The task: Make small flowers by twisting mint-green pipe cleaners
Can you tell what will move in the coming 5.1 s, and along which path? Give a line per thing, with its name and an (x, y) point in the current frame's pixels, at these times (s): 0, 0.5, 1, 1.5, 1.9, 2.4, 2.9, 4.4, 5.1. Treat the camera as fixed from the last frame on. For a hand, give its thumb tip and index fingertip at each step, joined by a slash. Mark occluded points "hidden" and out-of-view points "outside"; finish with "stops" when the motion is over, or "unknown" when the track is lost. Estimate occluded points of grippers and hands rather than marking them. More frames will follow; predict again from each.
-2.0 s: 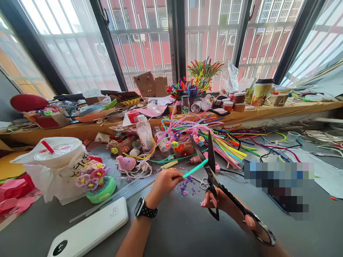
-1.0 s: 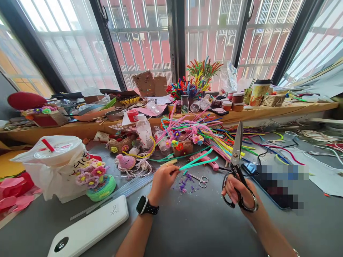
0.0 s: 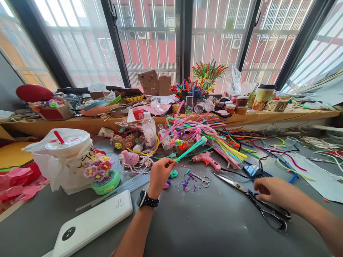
large black-handled scissors: (250, 195) (254, 196) (258, 198) stops
mint-green pipe cleaner piece: (190, 149) (189, 147) (185, 140) (212, 173) (209, 202) stops
mint-green pipe cleaner piece: (191, 151) (190, 148) (186, 142) (212, 176) (208, 204) (208, 209) stops
mint-green pipe cleaner: hidden hidden hidden (228, 152) (249, 153) (267, 149) (217, 153) (190, 165) (192, 170)
left hand: (176, 163)/(176, 165) (174, 160)/(176, 161) (171, 157)/(173, 158) (187, 175)/(187, 177) (187, 196)/(187, 196) (190, 176)/(190, 173) (180, 161)/(181, 160) (181, 163)/(179, 163) (179, 167)/(179, 168)
right hand: (258, 195)/(256, 195) (192, 158)/(193, 159) (182, 158)/(182, 154) (217, 152)/(215, 150) (231, 150)/(231, 148) (262, 148)/(262, 149) (228, 151)/(228, 152) (197, 168)/(196, 173) (212, 172)/(209, 165)

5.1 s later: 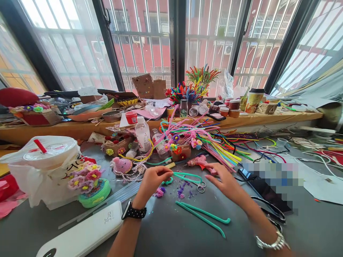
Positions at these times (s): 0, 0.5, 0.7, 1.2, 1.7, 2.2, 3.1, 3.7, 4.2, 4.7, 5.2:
large black-handled scissors: (260, 206) (246, 200) (246, 205) (236, 192) (204, 175) (202, 182) (212, 173) (213, 173) (215, 172) (219, 170) (219, 172)
mint-green pipe cleaner: (188, 176) (193, 176) (189, 168) (177, 146) (172, 145) (176, 147) (188, 153) (194, 161) (195, 159) stops
left hand: (174, 173)/(174, 175) (174, 170)/(172, 171) (169, 167)/(168, 167) (159, 161)/(158, 160) (155, 159)/(153, 160) (160, 160)/(157, 161) (172, 166)/(170, 167) (181, 175)/(181, 174) (180, 173)/(179, 173) stops
right hand: (208, 177)/(204, 170) (268, 218)/(257, 210) (270, 223)/(261, 221) (248, 215)/(231, 204) (226, 201)/(204, 201) (231, 207)/(205, 211) (235, 195)/(210, 197) (235, 197)/(211, 196) (236, 196)/(211, 194) (242, 196)/(213, 193) (242, 204)/(213, 197)

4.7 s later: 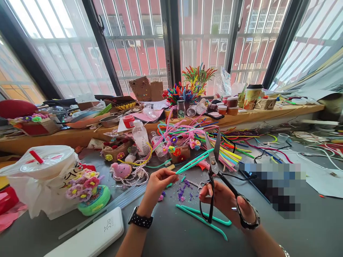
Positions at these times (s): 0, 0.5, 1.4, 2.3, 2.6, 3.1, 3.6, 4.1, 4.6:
large black-handled scissors: (215, 173) (215, 175) (219, 170) (219, 175) (221, 174) (237, 168) (252, 200) (255, 203) (250, 213)
mint-green pipe cleaner: (195, 161) (194, 160) (196, 161) (196, 162) (198, 164) (193, 159) (185, 156) (188, 159) (192, 160)
mint-green pipe cleaner piece: hidden hidden hidden hidden hidden (195, 162) (186, 161) (187, 166) (193, 172)
left hand: (178, 176)/(175, 176) (178, 177)/(175, 176) (179, 178)/(176, 178) (178, 178)/(176, 177) (181, 181)/(178, 181) (176, 176)/(174, 176) (170, 171)/(169, 171) (172, 173)/(171, 174) (174, 176)/(174, 178)
right hand: (240, 198)/(212, 196) (241, 207)/(211, 200) (239, 195)/(220, 194) (244, 204)/(221, 199) (246, 205)/(221, 198) (235, 180)/(240, 196) (261, 213)/(267, 213) (278, 220)/(270, 210) (199, 172)/(194, 168)

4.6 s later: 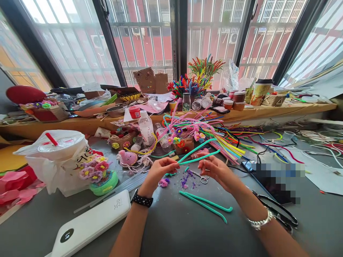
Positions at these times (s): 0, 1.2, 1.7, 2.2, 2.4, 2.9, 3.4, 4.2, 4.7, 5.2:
mint-green pipe cleaner piece: (207, 201) (207, 201) (207, 201) (210, 200) (211, 200) (205, 178) (196, 179) (194, 174) (192, 177) (185, 162)
mint-green pipe cleaner: (196, 150) (188, 155) (175, 157) (172, 157) (173, 156) (182, 159) (191, 171) (190, 169) (191, 172) (186, 159)
left hand: (179, 164)/(178, 166) (177, 158)/(178, 157) (178, 157)/(180, 159) (176, 155)/(178, 159) (176, 155)/(180, 158) (183, 160)/(185, 161) (194, 173)/(195, 171) (191, 170)/(192, 167) (194, 171)/(192, 176) (185, 161)/(183, 164)
right hand: (204, 161)/(198, 158) (209, 154)/(208, 155) (195, 180)/(196, 178) (213, 198)/(208, 201) (213, 199)/(207, 199) (202, 179)/(204, 181) (194, 175)/(193, 168) (195, 172)/(196, 152) (192, 175)/(194, 156) (192, 172)/(193, 162)

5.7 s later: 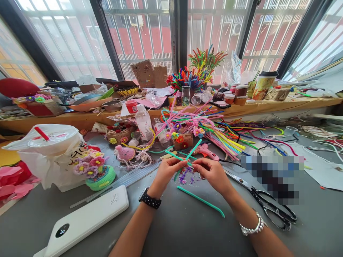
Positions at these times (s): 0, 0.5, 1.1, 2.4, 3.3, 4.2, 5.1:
mint-green pipe cleaner piece: (183, 160) (182, 159) (183, 161) (188, 163) (188, 164) (190, 167) (190, 169)
mint-green pipe cleaner: (188, 158) (180, 154) (183, 158) (189, 161) (189, 162) (188, 168) (189, 168)
left hand: (188, 162)/(189, 163) (181, 157)/(182, 161) (183, 158)/(183, 164) (189, 164)/(188, 170) (188, 164)/(187, 171) (193, 169)/(190, 177) (191, 168)/(190, 167)
right hand: (193, 165)/(191, 168) (198, 169)/(200, 175) (202, 160)/(201, 163) (192, 168)/(192, 173) (191, 168)/(191, 174) (189, 177)/(185, 163) (190, 174)/(188, 173)

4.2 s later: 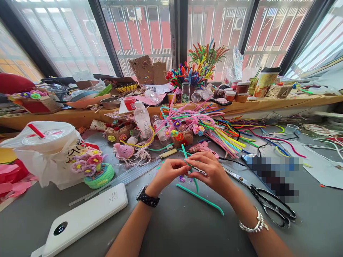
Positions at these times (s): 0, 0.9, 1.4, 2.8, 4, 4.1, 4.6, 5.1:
mint-green pipe cleaner piece: (189, 166) (190, 168) (192, 167) (192, 164) (195, 174) (196, 173) (191, 172) (184, 170)
mint-green pipe cleaner: (188, 166) (188, 166) (190, 166) (187, 162) (195, 170) (196, 170) (189, 161) (188, 159)
left hand: (192, 167)/(190, 175) (190, 166)/(189, 165) (191, 168)/(195, 165) (197, 172)/(197, 163) (200, 179)/(200, 184) (200, 178)/(201, 185) (194, 165)/(197, 158) (188, 159)/(191, 157)
right hand: (189, 176)/(185, 161) (189, 173)/(188, 172) (190, 169)/(192, 172) (193, 164)/(192, 165) (196, 161)/(197, 166) (196, 161)/(197, 166) (193, 165)/(194, 172) (198, 164)/(194, 157)

